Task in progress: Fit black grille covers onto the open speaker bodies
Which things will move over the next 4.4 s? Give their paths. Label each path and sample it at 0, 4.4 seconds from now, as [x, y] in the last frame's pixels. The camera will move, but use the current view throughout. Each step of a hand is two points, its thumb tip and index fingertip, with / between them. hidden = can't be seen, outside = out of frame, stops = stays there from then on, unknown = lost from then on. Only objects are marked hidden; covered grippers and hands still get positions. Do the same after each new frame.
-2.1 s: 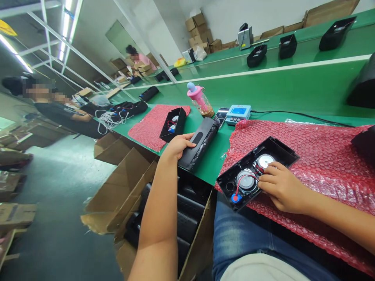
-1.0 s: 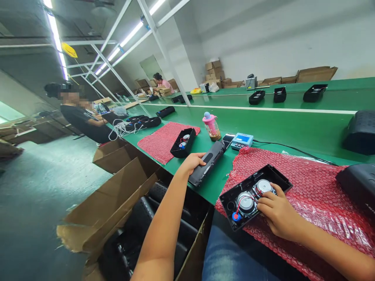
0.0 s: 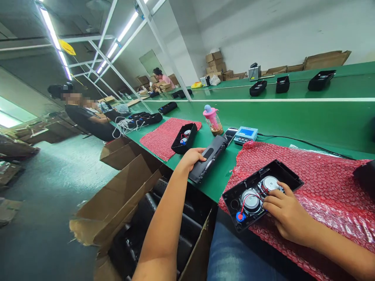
open black speaker body with two drivers: [261, 194] [271, 167]
black curved grille cover: [209, 158] [240, 203]
left hand: [206, 160]/[212, 149] [224, 205]/[225, 199]
right hand: [272, 211]/[263, 213] [284, 239]/[275, 242]

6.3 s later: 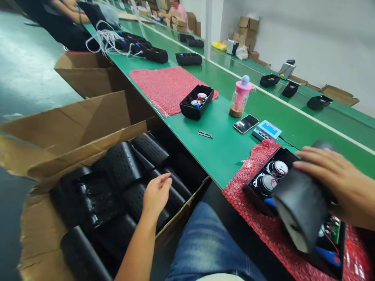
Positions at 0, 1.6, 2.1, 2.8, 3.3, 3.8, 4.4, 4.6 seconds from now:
black curved grille cover: [304, 199] hidden hidden [274, 172] stops
open black speaker body with two drivers: [325, 238] [325, 238] [325, 238] [325, 238] [325, 238] [324, 213] [299, 211] [300, 210]
black curved grille cover: [98, 197] [96, 200] [127, 162] [307, 219] outside outside [332, 216] [331, 215]
left hand: [171, 179]/[171, 175] [92, 207]/[81, 213] [117, 177]/[109, 171] [248, 193]/[236, 175] outside [315, 256]/[312, 236] [312, 247]/[296, 207] [310, 245]/[299, 207]

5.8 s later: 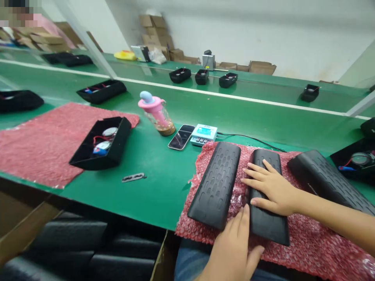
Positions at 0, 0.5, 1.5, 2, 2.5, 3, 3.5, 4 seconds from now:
black curved grille cover: [267, 195] [291, 186] stops
assembled black speaker: [328, 183] [334, 193] outside [323, 118] outside outside outside outside
left hand: [256, 245]/[250, 210] [231, 194]/[232, 170] outside/[349, 21] [359, 116]/[316, 51] outside outside outside outside
right hand: [248, 203]/[239, 182] [339, 176]/[333, 163] [362, 125]/outside [311, 126]/[335, 96] [374, 126]/outside outside outside outside

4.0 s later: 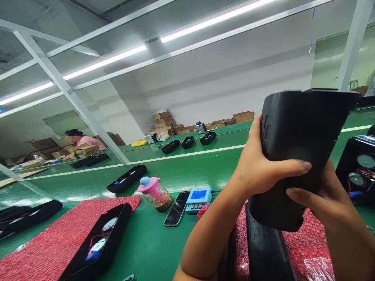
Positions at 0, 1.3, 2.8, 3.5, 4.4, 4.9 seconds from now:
assembled black speaker: [298, 156] [292, 160] [294, 160] [297, 160] [326, 151] [324, 152]
left hand: [312, 166]/[266, 113] [305, 161]/[263, 114] [307, 162]/[268, 115] [309, 164]/[274, 117] [322, 179]/[282, 116] [319, 184]/[274, 112]
right hand: [285, 184]/[303, 141] [279, 181]/[294, 141] [281, 181]/[297, 139] [281, 183]/[300, 137] [299, 179]/[323, 131] [304, 175]/[321, 133]

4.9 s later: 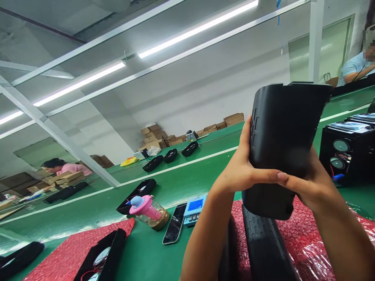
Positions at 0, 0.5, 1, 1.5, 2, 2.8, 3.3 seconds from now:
assembled black speaker: [281, 148] [280, 149] [280, 148] [283, 147] [281, 148] [291, 146] [297, 142]
left hand: [290, 176]/[248, 115] [288, 173]/[247, 116] [287, 171]/[248, 116] [289, 170]/[249, 116] [288, 169]/[250, 116] [292, 176]/[252, 114] [299, 188]/[253, 113]
right hand: [276, 170]/[289, 129] [273, 169]/[287, 130] [272, 169]/[287, 128] [272, 170]/[289, 128] [272, 169]/[287, 129] [283, 176]/[304, 123] [293, 163]/[304, 136]

